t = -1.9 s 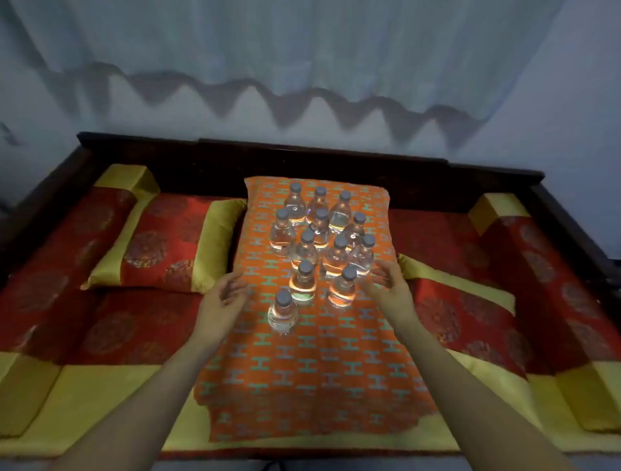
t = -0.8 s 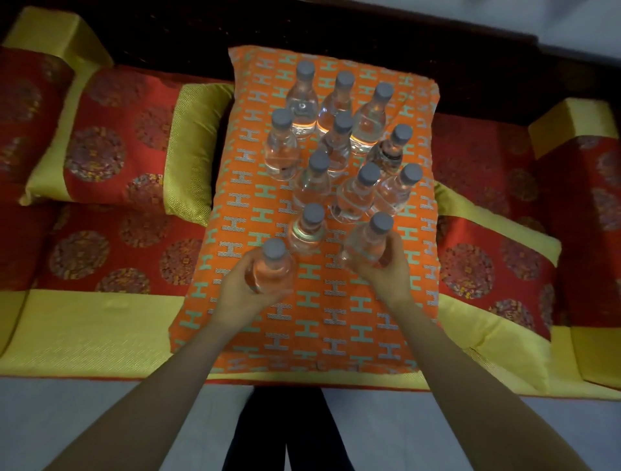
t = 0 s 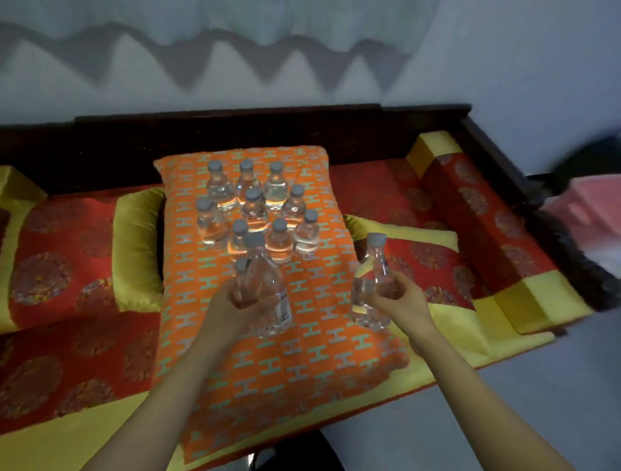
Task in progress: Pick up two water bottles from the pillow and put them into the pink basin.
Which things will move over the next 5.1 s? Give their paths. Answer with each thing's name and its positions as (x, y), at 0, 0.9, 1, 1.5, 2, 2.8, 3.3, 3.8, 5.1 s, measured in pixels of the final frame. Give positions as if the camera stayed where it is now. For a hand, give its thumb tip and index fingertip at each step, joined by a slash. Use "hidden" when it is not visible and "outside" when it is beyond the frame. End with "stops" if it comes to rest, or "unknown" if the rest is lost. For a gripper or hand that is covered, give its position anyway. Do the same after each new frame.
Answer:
clear water bottle with grey cap: (264, 289) outside outside outside outside outside outside (610, 200) outside
clear water bottle with grey cap: (374, 284) outside outside outside outside outside outside (618, 206) outside
left hand: (275, 303)/(264, 286) outside outside outside outside outside outside (615, 210)/(595, 198) (620, 202)/(619, 193)
right hand: (360, 297)/(374, 290) outside outside outside outside outside outside (617, 210)/(617, 201) outside

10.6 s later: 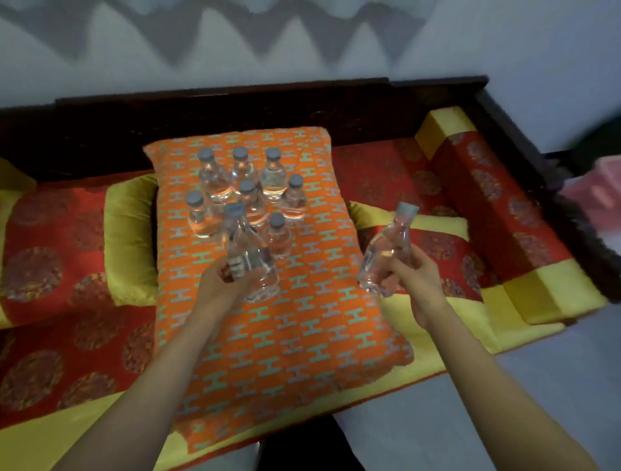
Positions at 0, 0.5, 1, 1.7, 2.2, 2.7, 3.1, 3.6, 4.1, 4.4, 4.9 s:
clear water bottle with grey cap: (249, 255) (453, 262) outside outside outside outside outside outside outside (611, 198) (602, 198)
clear water bottle with grey cap: (386, 253) outside outside outside outside outside outside outside outside outside outside
left hand: (263, 271)/(254, 262) (471, 294)/(459, 277) outside outside outside outside outside outside outside outside/(612, 191) outside/(605, 188)
right hand: (379, 261)/(383, 251) outside outside outside outside outside outside outside outside outside outside

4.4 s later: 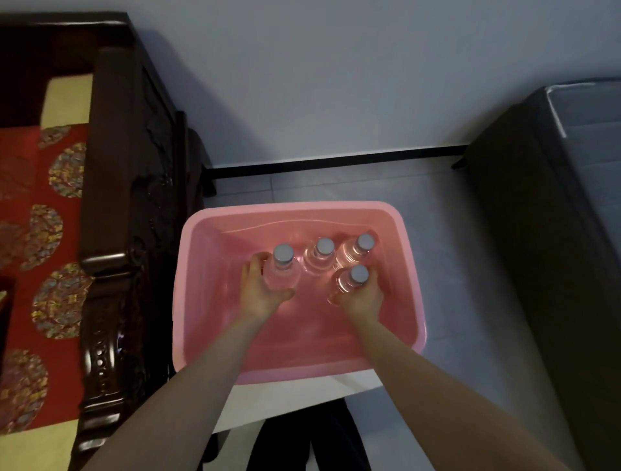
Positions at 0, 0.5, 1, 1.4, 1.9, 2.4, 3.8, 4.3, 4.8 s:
clear water bottle with grey cap: (281, 269) (285, 263) (284, 260) (287, 260) (289, 255) (287, 256) hidden hidden hidden
left hand: (296, 293)/(271, 259) (298, 279)/(279, 249) (298, 271)/(291, 230) (290, 262)/(293, 246) (289, 258)/(295, 242) (289, 262)/(293, 239) unknown
right hand: (332, 288)/(357, 272) (326, 286)/(352, 267) (348, 299)/(338, 273) (347, 277)/(342, 274) (367, 277)/(356, 264) (360, 277)/(353, 248) unknown

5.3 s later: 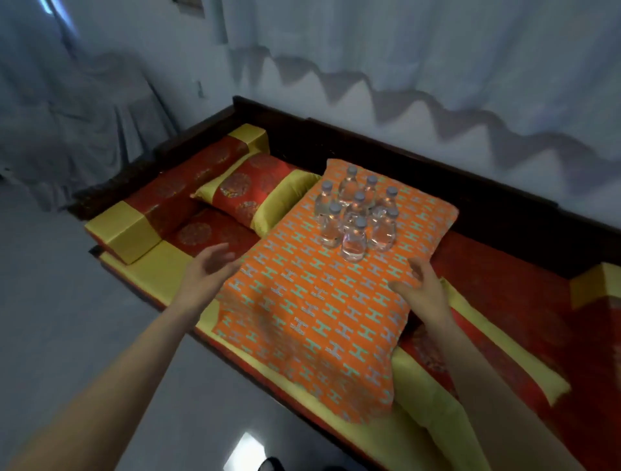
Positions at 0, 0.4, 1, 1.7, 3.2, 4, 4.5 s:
clear water bottle with grey cap: (331, 225) (331, 225) (332, 241) (321, 237) outside outside outside
clear water bottle with grey cap: (355, 240) (355, 240) (358, 252) (366, 249) outside hidden hidden
left hand: (240, 263)/(231, 246) (285, 227)/(282, 212) (328, 236)/(326, 211) (325, 232)/(322, 214) outside outside unknown
right hand: (388, 283)/(405, 259) (368, 255)/(390, 242) (344, 250)/(364, 235) (350, 239)/(368, 233) outside unknown

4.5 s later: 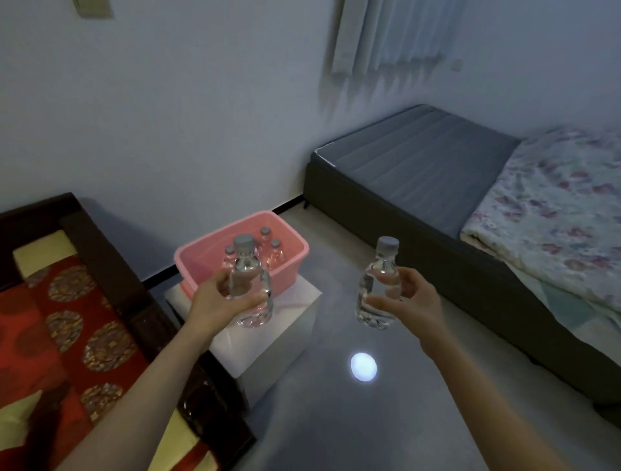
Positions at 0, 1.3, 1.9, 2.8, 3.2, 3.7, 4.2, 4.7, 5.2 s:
clear water bottle with grey cap: (249, 284) (216, 272) (215, 280) (212, 268) (213, 268) (214, 270) (214, 270) hidden hidden
clear water bottle with grey cap: (379, 285) (257, 253) (256, 266) (253, 258) (255, 258) (260, 258) (260, 258) hidden hidden
left hand: (265, 300)/(251, 278) (231, 264)/(210, 263) (226, 273)/(204, 270) (215, 263)/(212, 255) (216, 264)/(214, 255) (218, 238)/(209, 232) (141, 188)/(126, 184) outside unknown
right hand: (365, 301)/(386, 271) (247, 259)/(258, 246) (250, 271)/(253, 257) (259, 253)/(253, 253) (264, 253)/(257, 253) (249, 218)/(249, 212) (237, 153)/(232, 143) (144, 246)/(104, 211) outside

